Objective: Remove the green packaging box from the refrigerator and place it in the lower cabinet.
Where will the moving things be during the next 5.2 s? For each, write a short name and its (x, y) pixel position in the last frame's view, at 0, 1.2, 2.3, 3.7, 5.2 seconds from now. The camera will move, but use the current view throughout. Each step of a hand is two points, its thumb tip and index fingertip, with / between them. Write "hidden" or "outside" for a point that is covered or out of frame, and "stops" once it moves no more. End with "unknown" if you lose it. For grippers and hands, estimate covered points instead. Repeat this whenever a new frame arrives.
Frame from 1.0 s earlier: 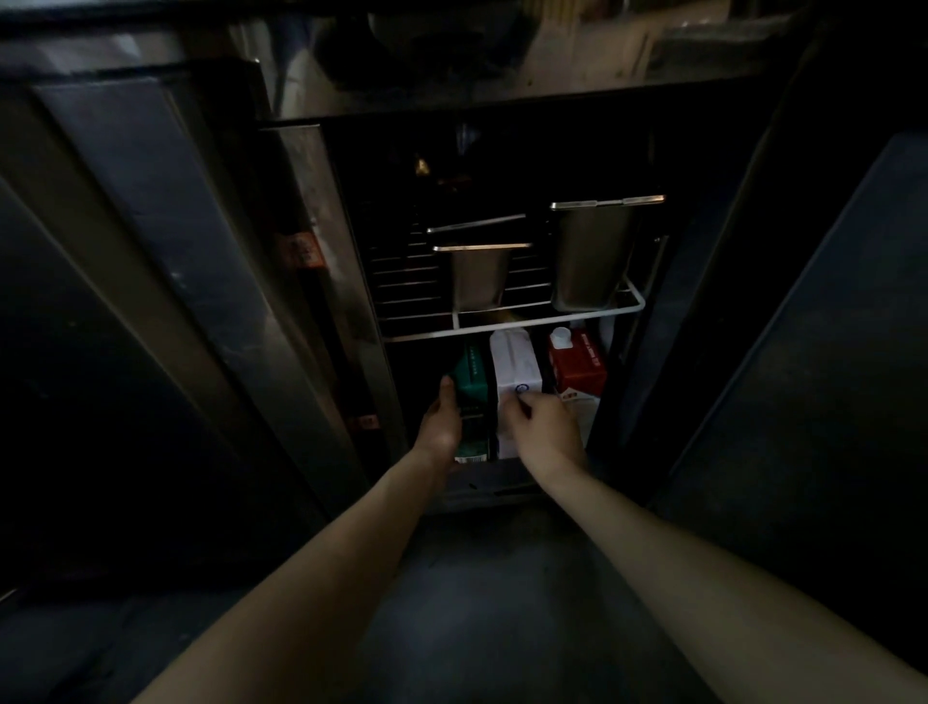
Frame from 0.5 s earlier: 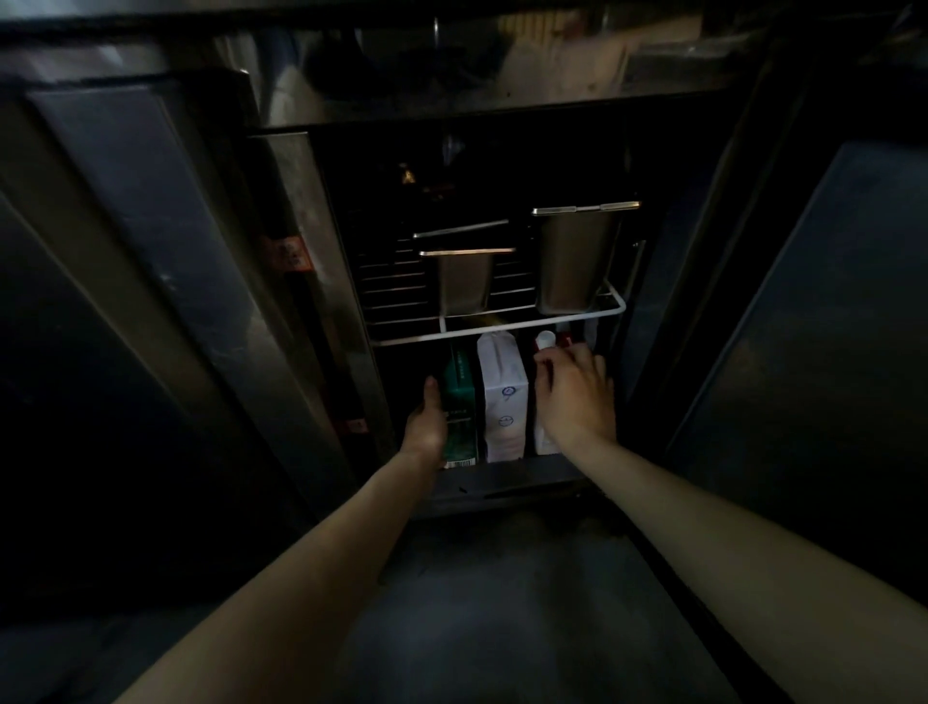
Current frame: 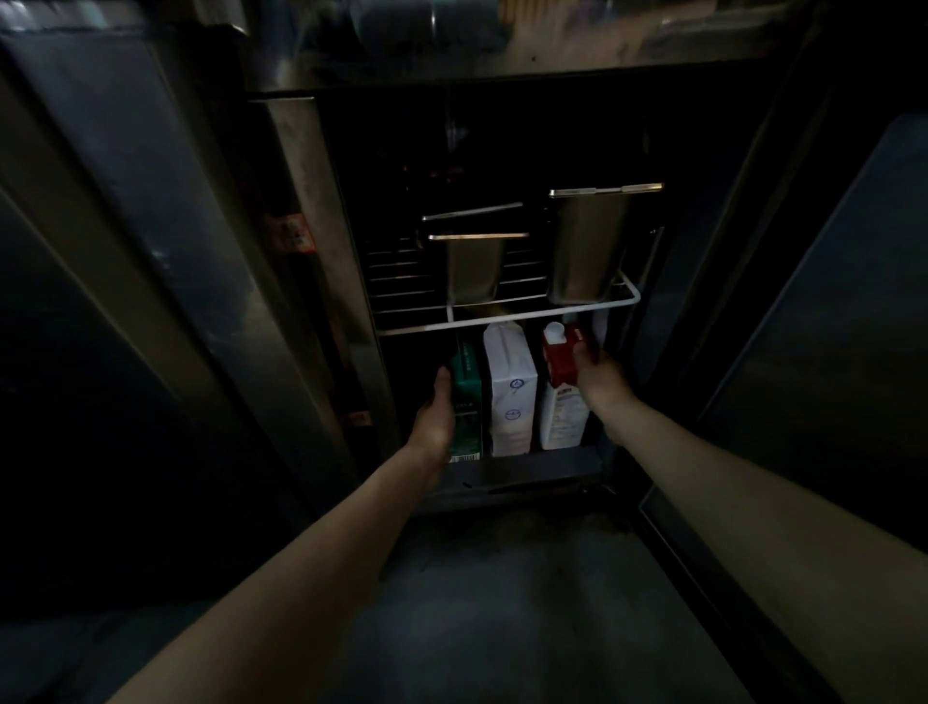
green carton: (464, 402) (481, 395) (511, 154) (511, 154) hidden
white carton with blue logos: (510, 390) (521, 389) (590, 141) (590, 141) hidden
red and white carton: (564, 386) (564, 389) (658, 189) (658, 189) hidden
stainless steel refrigerator door: (819, 392) (819, 392) (819, 392) (817, 421) (578, 364)
left hand: (445, 371)/(461, 391) (468, 366)/(474, 381) (646, 207)/(625, 213) unknown
right hand: (579, 340)/(579, 346) (579, 341)/(560, 367) (691, 284)/(665, 326) unknown

